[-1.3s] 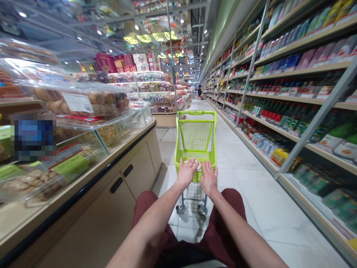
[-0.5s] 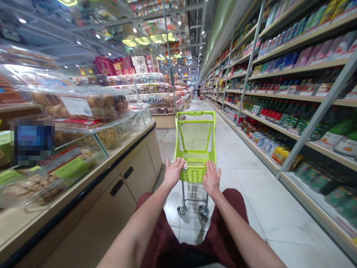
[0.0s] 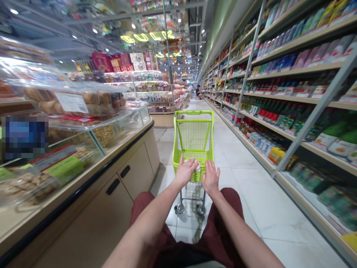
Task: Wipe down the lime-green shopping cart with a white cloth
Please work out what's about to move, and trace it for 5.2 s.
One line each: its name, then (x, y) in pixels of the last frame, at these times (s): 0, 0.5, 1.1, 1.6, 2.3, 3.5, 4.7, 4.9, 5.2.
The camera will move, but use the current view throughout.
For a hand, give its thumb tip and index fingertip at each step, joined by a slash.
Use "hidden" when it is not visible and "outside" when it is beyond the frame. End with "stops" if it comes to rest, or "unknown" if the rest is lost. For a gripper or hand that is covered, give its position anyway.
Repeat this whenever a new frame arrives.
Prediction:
lime-green shopping cart: (194, 149) (193, 149) (193, 150) (189, 151) (181, 152) (177, 152) stops
white cloth: (197, 166) (189, 165) (193, 167) (195, 167) (204, 166) (176, 152) (186, 155) (199, 161) (188, 153)
left hand: (193, 169)/(198, 164) (186, 166)/(190, 162) (189, 168)/(191, 167) (195, 169)/(197, 164) (201, 170)/(204, 166) (173, 156)/(179, 152) (185, 157)/(189, 154) (196, 163)/(200, 159) (186, 156)/(190, 154)

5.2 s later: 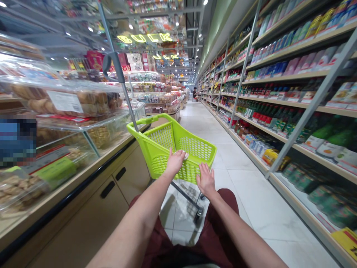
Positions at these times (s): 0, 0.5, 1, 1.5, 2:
lime-green shopping cart: (174, 151) (174, 153) (178, 155) (181, 157) (181, 157)
white cloth: (185, 155) (187, 158) (191, 156) (180, 153) (171, 150)
left hand: (184, 158)/(188, 155) (185, 159)/(188, 157) (187, 159)/(192, 155) (175, 156)/(181, 151) (166, 154)/(173, 149)
right hand: (200, 175)/(199, 165) (203, 179)/(202, 166) (200, 174)/(201, 162) (193, 171)/(194, 159) (190, 169)/(190, 157)

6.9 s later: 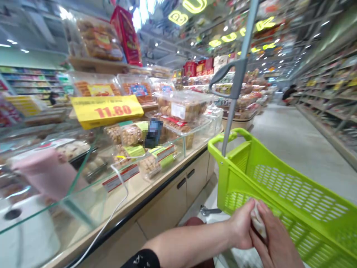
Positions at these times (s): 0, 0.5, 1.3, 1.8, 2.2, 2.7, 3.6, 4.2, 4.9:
lime-green shopping cart: (282, 194) (282, 194) (290, 202) (293, 194) (285, 192) (287, 196) (274, 187) (270, 186) (268, 186)
white cloth: (258, 220) (266, 221) (340, 232) (244, 163) (267, 179) (254, 178) (271, 186) (293, 197) (315, 209)
left hand: (251, 197)/(273, 219) (274, 209)/(283, 230) (242, 180)/(244, 167) (238, 177)/(245, 165) (235, 180)/(241, 169) (236, 179)/(243, 167) (253, 194)/(262, 183) (261, 200)/(269, 187) (267, 205)/(274, 191)
right hand: (255, 231)/(256, 209) (272, 230)/(268, 209) (345, 239)/(333, 221) (250, 166)/(244, 156) (270, 185)/(261, 174) (263, 185)/(254, 173) (279, 200)/(269, 184) (302, 214)/(289, 194) (321, 224)/(310, 203)

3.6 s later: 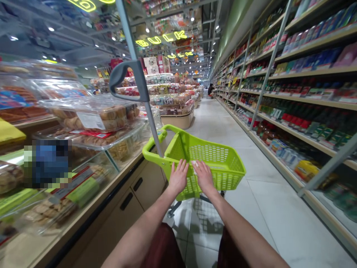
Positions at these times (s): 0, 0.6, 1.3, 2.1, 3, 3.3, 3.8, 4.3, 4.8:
white cloth: (195, 165) (208, 166) (218, 167) (222, 170) (217, 169) (204, 167) (167, 163) (131, 110) (146, 142)
left hand: (185, 177)/(189, 164) (191, 179)/(194, 165) (194, 180)/(197, 167) (197, 181)/(201, 168) (189, 181)/(191, 167) (187, 182)/(190, 168) (162, 175)/(162, 160) unknown
right hand: (201, 172)/(193, 163) (213, 174)/(206, 164) (222, 175)/(216, 165) (226, 177)/(220, 168) (222, 176)/(215, 165) (210, 175)/(203, 164) (174, 169)/(165, 161) (143, 120)/(130, 112) (153, 150)/(145, 149)

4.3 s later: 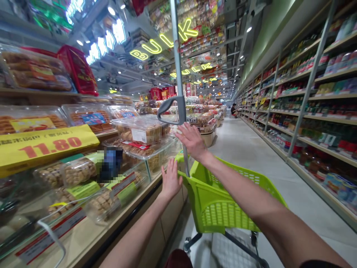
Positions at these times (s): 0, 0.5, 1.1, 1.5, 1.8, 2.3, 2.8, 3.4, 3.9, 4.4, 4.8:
white cloth: (175, 132) (180, 158) (182, 165) (183, 166) (182, 162) (187, 170) (180, 159) (189, 156) (185, 156) (187, 151) (188, 163)
right hand: (183, 139)/(175, 133) (186, 166)/(179, 164) (187, 172)/(179, 171) (188, 172)/(180, 171) (188, 167)/(180, 165) (189, 171)/(189, 161) (187, 171)/(187, 166) (196, 182)/(192, 180) (197, 179)/(193, 163) (198, 181)/(196, 165) (200, 181)/(198, 166)

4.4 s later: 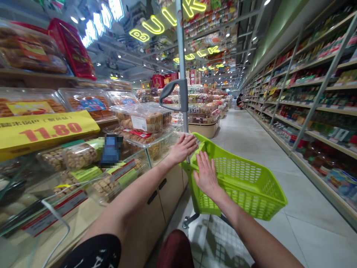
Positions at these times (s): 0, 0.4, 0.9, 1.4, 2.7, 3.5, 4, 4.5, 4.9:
lime-green shopping cart: (231, 179) (230, 180) (229, 179) (229, 178) (229, 178) (226, 178) stops
white cloth: (188, 140) (188, 152) (183, 155) (187, 148) (189, 145) (192, 161) (204, 168) (207, 168) (212, 181)
left hand: (192, 150)/(199, 145) (193, 164)/(200, 160) (193, 169)/(199, 164) (194, 161)/(200, 157) (195, 156)/(200, 152) (198, 170)/(203, 164) (201, 170)/(206, 165) (204, 173)/(209, 166) (210, 184)/(213, 174)
right hand: (198, 170)/(196, 155) (200, 170)/(199, 155) (201, 171)/(200, 157) (204, 172)/(202, 158) (206, 173)/(204, 159) (208, 176)/(207, 163) (215, 180)/(214, 167) (218, 182)/(217, 169) (215, 184)/(214, 172)

